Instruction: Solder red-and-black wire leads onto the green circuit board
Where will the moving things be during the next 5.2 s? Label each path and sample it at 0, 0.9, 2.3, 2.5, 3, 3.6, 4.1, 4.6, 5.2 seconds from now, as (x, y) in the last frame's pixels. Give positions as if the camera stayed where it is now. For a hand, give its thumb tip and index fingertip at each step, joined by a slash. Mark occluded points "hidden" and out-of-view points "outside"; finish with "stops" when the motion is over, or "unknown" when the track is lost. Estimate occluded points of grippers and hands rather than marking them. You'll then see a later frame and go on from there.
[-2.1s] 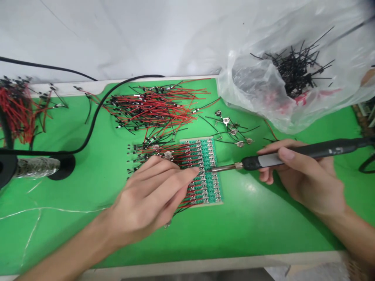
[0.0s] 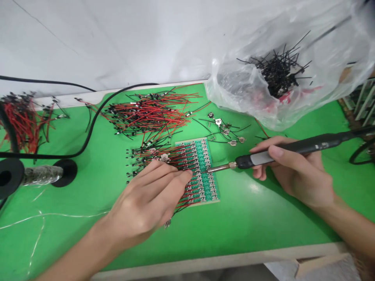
black soldering iron: (275, 154) (300, 166) (312, 176) (291, 161) (278, 155) (274, 154) stops
black wire lead with silver piece: hidden (195, 142) (174, 164) hidden hidden hidden hidden hidden hidden
left hand: (180, 189)/(190, 177) (201, 147)/(205, 143) (189, 165)/(189, 167) (183, 179)/(190, 172) (183, 185)/(187, 187) (183, 187)/(188, 188) stops
right hand: (267, 150)/(255, 152) (292, 163)/(276, 166) (296, 172)/(280, 173) (280, 159)/(265, 161) (268, 151)/(255, 156) (263, 150)/(252, 154) (265, 151)/(252, 154) stops

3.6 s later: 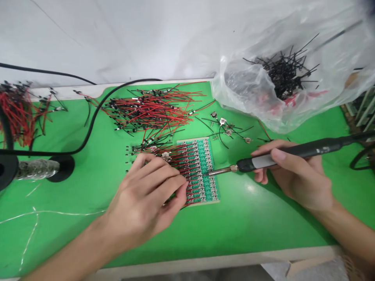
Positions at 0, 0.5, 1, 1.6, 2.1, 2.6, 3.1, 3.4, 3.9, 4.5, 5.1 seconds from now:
black soldering iron: (278, 157) (276, 157) (276, 157) (278, 157) (281, 159) (296, 167) (308, 167) (312, 163) (293, 161) (302, 155) (277, 156)
black wire lead with silver piece: (223, 122) (223, 122) (223, 122) (223, 122) (223, 122) (223, 122) (224, 121) (210, 128) (175, 147) (166, 153) (165, 187)
left hand: (183, 186)/(189, 188) (184, 186)/(189, 187) (183, 187)/(188, 187) (183, 188)/(189, 187) (184, 187)/(189, 186) (188, 184)/(189, 178) (210, 129)/(217, 137) (221, 129)/(227, 131) (178, 144)/(170, 122) (164, 165)/(172, 161) (177, 187)/(184, 178)
right hand: (267, 152)/(255, 156) (269, 153)/(255, 156) (268, 153)/(255, 156) (271, 154)/(255, 156) (273, 153)/(259, 156) (288, 160)/(271, 164) (301, 163)/(281, 167) (302, 162)/(281, 164) (283, 156)/(269, 161) (291, 152)/(274, 155) (269, 151)/(256, 155)

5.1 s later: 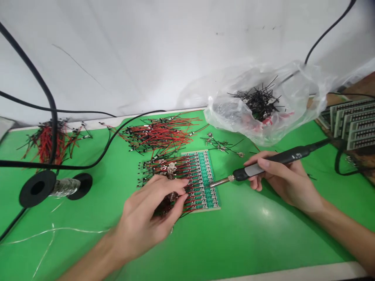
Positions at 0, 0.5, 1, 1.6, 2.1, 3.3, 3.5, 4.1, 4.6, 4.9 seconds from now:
black soldering iron: (264, 165) (263, 165) (264, 165) (264, 166) (264, 165) (266, 165) (266, 165) (276, 165) (271, 185) (270, 185)
left hand: (182, 197)/(188, 187) (181, 197)/(188, 190) (182, 201)/(191, 194) (183, 201)/(193, 196) (182, 201)/(193, 195) (183, 202)/(193, 195) (183, 202)/(193, 195) (184, 201)/(195, 192) (185, 183)/(192, 175) (221, 152)/(222, 147)
right hand: (257, 161)/(248, 165) (256, 161)/(247, 165) (257, 161)/(248, 166) (257, 161)/(247, 166) (256, 161)/(247, 166) (258, 161)/(249, 166) (258, 162)/(250, 167) (268, 160)/(259, 165) (263, 179)/(253, 185) (260, 180)/(250, 187)

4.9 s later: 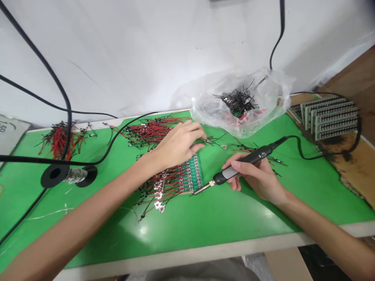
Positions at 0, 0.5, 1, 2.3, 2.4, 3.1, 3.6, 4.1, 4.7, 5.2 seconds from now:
black soldering iron: (238, 166) (238, 166) (238, 165) (239, 157) stops
black wire lead with silver piece: (196, 135) (196, 140) (196, 144) hidden hidden hidden (170, 183) stops
left hand: (204, 144)/(206, 140) (204, 140)/(208, 144) (200, 145)/(198, 147) (174, 183)/(181, 181) (176, 183)/(181, 181) (175, 183)/(184, 181) (178, 180)/(182, 181) (178, 180)/(181, 181) (180, 185)/(185, 184) (180, 183)/(183, 182)
right hand: (230, 163)/(224, 170) (231, 162)/(226, 169) (230, 162)/(226, 168) (234, 153)/(230, 158) (233, 153)/(230, 159) stops

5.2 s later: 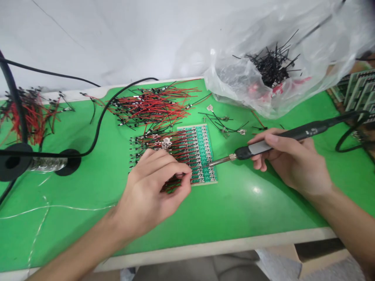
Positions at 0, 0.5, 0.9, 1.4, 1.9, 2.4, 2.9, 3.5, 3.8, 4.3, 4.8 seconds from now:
black soldering iron: (271, 144) (270, 143) (269, 144) (270, 143) (270, 143) (271, 143) (270, 143) (269, 143) (271, 142) (278, 141) (272, 143)
right hand: (262, 138)/(253, 143) (262, 138)/(251, 143) (261, 137)/(252, 143) (262, 137)/(252, 143) (261, 137)/(251, 142) (264, 138)/(253, 143) (262, 138)/(252, 143) (261, 137)/(253, 142) (262, 135)/(254, 142) (269, 134)/(261, 142) (262, 139)/(253, 143)

